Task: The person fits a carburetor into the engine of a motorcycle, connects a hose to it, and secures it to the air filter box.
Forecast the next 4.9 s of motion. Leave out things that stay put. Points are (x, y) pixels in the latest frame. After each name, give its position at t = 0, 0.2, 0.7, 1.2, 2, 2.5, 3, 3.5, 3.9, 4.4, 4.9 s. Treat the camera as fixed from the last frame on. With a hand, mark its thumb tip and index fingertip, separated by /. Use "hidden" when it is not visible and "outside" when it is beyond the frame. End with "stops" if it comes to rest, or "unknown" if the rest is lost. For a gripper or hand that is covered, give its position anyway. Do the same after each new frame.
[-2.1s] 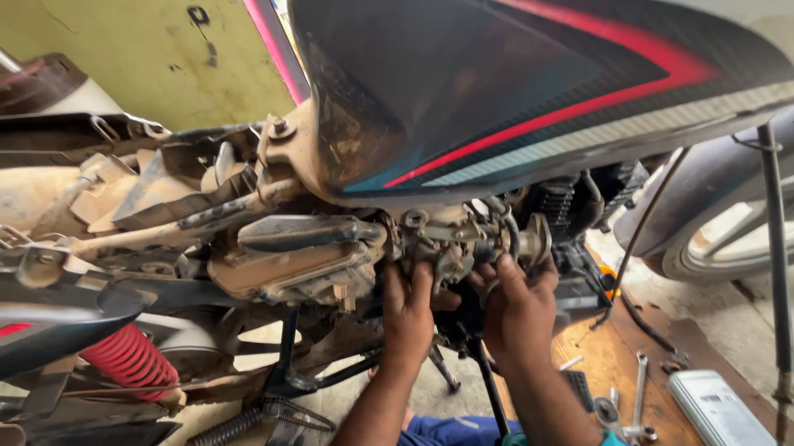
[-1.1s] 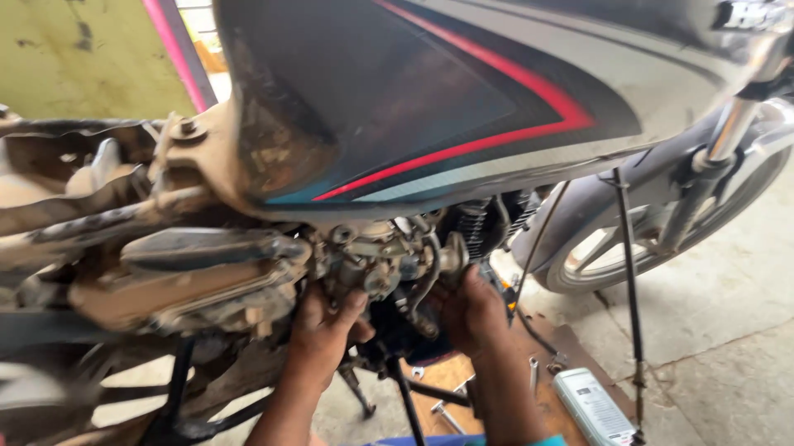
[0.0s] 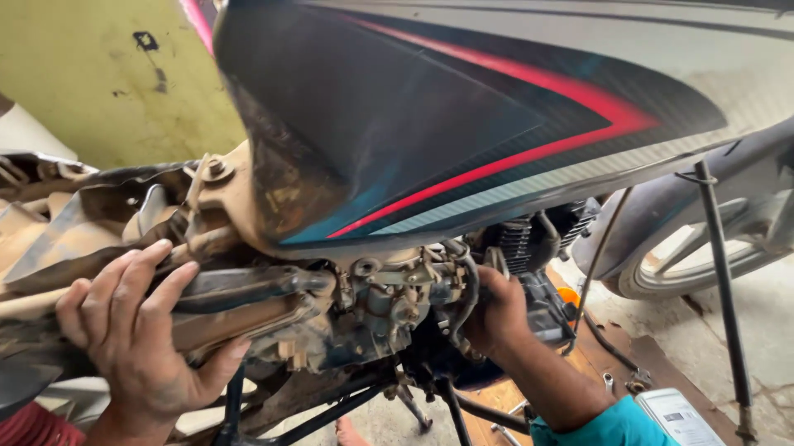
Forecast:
metal carburetor with intake flange: (397, 296) (387, 296) (391, 272) (397, 277) (385, 285) (382, 291) (382, 297) (376, 301) stops
left hand: (244, 334)/(188, 270) (246, 329)/(190, 266) (409, 376)/(383, 333) (466, 330)/(451, 307) (473, 302)/(477, 286) (466, 268)/(460, 255) (463, 275)/(451, 255) (459, 279)/(437, 257) (456, 280)/(441, 261) (451, 273)/(439, 255) (455, 271)/(441, 252)
right hand: (479, 272)/(454, 268) (477, 268)/(449, 268) (472, 263)/(458, 270) (487, 278)/(467, 274) (483, 291)/(481, 281) (496, 306)/(495, 265) (497, 281)/(464, 247) (491, 272)/(469, 235) (481, 265)/(468, 239) (473, 266)/(462, 242) (482, 277)/(468, 235)

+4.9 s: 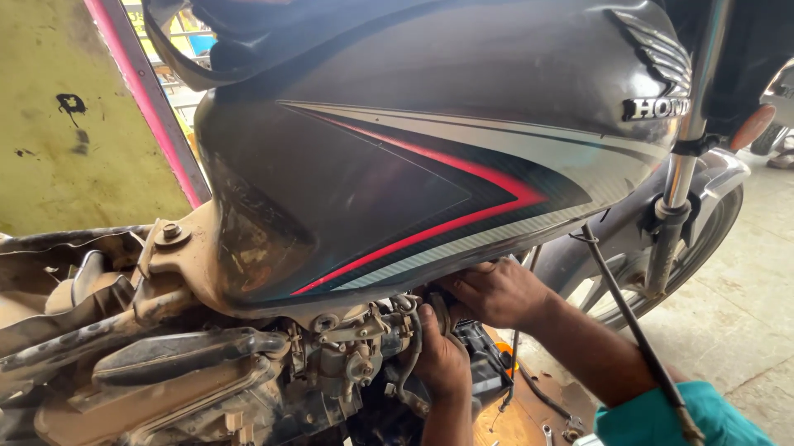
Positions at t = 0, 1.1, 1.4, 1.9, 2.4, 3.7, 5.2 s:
metal carburetor with intake flange: (351, 348) (354, 353) (353, 354) (358, 348) (364, 349) (401, 353) (397, 347)
left hand: (426, 309)/(410, 293) (426, 301)/(405, 287) (423, 304)/(408, 291) (417, 297)/(410, 283) (415, 306)/(416, 292) (370, 380)/(341, 363) (352, 378)/(338, 353)
right hand: (451, 314)/(436, 274) (459, 318)/(439, 274) (451, 307)/(434, 270) (448, 303)/(438, 268) (443, 319)/(438, 293) outside (427, 338)/(399, 313)

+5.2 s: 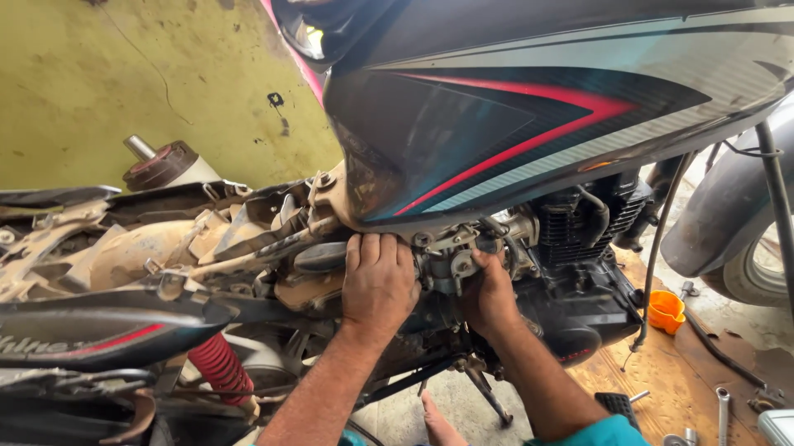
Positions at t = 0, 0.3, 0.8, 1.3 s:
right hand: (471, 249)/(459, 236) (476, 228)/(449, 224) (470, 226)/(446, 224) (467, 231)/(452, 231)

